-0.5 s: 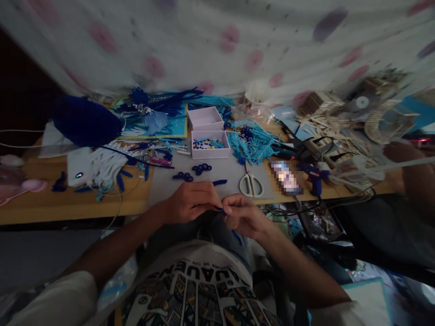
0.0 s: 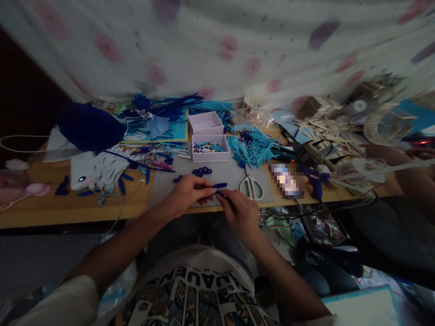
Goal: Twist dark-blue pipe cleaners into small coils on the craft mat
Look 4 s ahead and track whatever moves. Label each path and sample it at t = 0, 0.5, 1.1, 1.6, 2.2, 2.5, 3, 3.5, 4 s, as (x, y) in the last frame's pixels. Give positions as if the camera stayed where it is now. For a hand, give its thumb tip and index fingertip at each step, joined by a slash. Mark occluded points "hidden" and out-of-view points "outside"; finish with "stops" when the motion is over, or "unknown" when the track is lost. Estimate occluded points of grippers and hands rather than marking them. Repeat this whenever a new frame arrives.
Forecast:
left hand: (220, 192)/(214, 196) (218, 199)/(218, 201) (220, 192)/(216, 195) (219, 195)/(219, 198) (217, 194)/(219, 189) (219, 192)/(220, 184) (218, 191)/(216, 188) (223, 197)/(222, 189) (221, 201)/(218, 188)
right hand: (219, 199)/(217, 196) (221, 196)/(220, 205) (218, 198)/(213, 194) (219, 198)/(222, 206) (220, 196)/(216, 204) (222, 196)/(219, 204) (217, 198)/(217, 206) (221, 202)/(225, 212) (220, 208)/(222, 214)

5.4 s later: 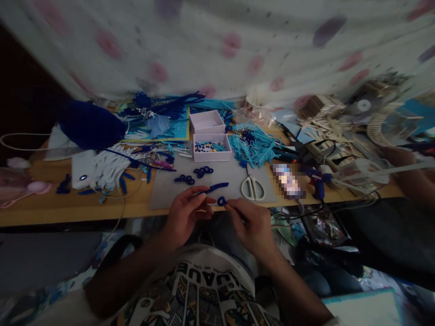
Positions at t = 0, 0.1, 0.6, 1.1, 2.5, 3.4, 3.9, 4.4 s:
dark-blue pipe cleaner: (222, 201) (221, 200) (219, 200) (235, 198) (248, 210) (234, 219) (220, 208) (208, 190)
white-handled scissors: (251, 183) (251, 183) (251, 183) (249, 182) (238, 221) (240, 237) (257, 194) (240, 177)
left hand: (207, 198)/(209, 190) (214, 200)/(214, 194) (221, 195)/(219, 199) (215, 188)/(212, 188) (235, 205)/(233, 204) (237, 216)/(234, 216) (224, 204)/(224, 199) (208, 191)/(209, 188)
right hand: (225, 209)/(221, 213) (228, 207)/(222, 207) (225, 203)/(220, 205) (251, 188)/(253, 183) (222, 225)/(227, 209) (227, 237)/(228, 229) (257, 201)/(260, 195) (245, 180)/(238, 174)

